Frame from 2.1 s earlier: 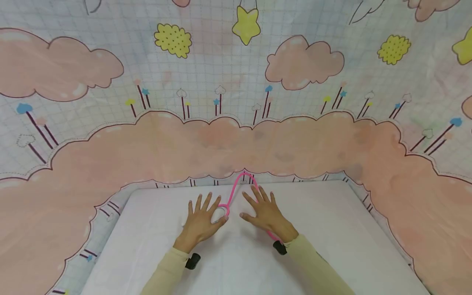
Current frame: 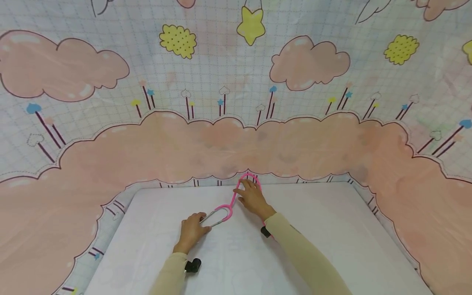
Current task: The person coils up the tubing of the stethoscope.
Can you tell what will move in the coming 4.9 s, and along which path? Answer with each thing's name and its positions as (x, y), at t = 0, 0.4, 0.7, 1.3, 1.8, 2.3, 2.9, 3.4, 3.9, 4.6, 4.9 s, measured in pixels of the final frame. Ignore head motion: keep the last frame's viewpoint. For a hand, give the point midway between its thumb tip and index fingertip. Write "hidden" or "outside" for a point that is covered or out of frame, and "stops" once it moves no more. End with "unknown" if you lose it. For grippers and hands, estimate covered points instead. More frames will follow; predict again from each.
pink stethoscope: (235, 197) (237, 202) (236, 203) (238, 202) (239, 201) (241, 198) (242, 204) (243, 210) (243, 213) (245, 219) (245, 221)
left hand: (204, 222) (205, 225) (202, 226) (205, 224) (210, 217) (211, 214) (213, 219) (217, 222) (223, 227) (230, 231) (231, 230)
right hand: (231, 195) (236, 197) (237, 198) (240, 199) (245, 201) (257, 197) (258, 199) (251, 198) (242, 197) (234, 201) (232, 204)

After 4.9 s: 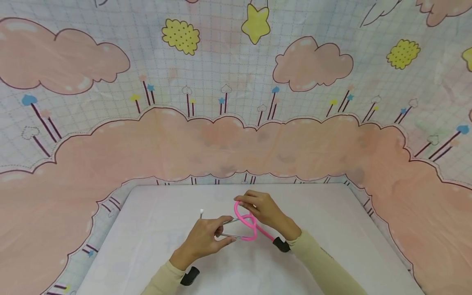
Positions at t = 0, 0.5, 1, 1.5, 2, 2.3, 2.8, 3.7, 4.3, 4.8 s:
pink stethoscope: (244, 221) (244, 222) (244, 220) (241, 216) (227, 199) (221, 195) (217, 194) (216, 197) (221, 203) (229, 209)
left hand: (230, 230) (230, 228) (231, 222) (228, 218) (214, 205) (207, 200) (204, 197) (203, 198) (208, 203) (217, 212)
right hand: (232, 203) (232, 207) (232, 212) (233, 212) (237, 211) (237, 214) (234, 225) (234, 237) (236, 237) (238, 229)

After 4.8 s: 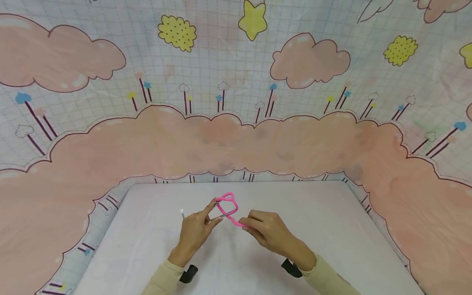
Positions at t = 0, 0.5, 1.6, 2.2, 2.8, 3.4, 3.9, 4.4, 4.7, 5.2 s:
pink stethoscope: (227, 207) (236, 217) (249, 231) (249, 231) (244, 224) (242, 221) (233, 211) (232, 210) (225, 204) (225, 204)
left hand: (215, 210) (224, 219) (237, 234) (236, 234) (231, 225) (230, 221) (222, 213) (220, 213) (215, 207) (214, 207)
right hand: (236, 226) (237, 218) (238, 213) (237, 211) (235, 211) (233, 214) (236, 221) (237, 225) (236, 225) (237, 233)

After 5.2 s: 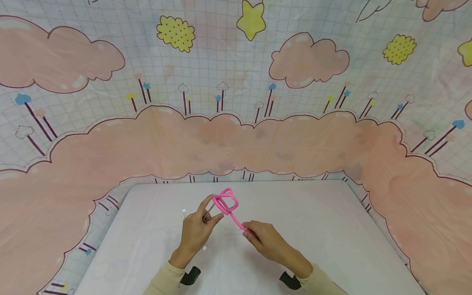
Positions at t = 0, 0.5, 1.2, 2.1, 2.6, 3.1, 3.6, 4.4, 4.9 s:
pink stethoscope: (225, 204) (227, 206) (236, 215) (244, 229) (246, 233) (246, 233) (245, 231) (239, 218) (233, 210)
left hand: (214, 207) (216, 207) (224, 216) (233, 228) (234, 233) (234, 233) (234, 232) (227, 220) (221, 213)
right hand: (237, 232) (240, 236) (242, 226) (240, 220) (237, 219) (237, 217) (236, 214) (235, 218) (234, 223)

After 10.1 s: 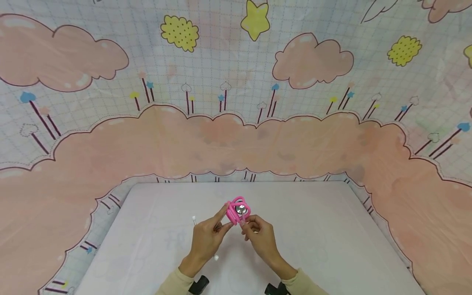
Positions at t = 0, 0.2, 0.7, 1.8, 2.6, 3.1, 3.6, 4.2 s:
right hand: (236, 223) (235, 224) (239, 224) (244, 218) (246, 212) (245, 210) (245, 207) (245, 206)

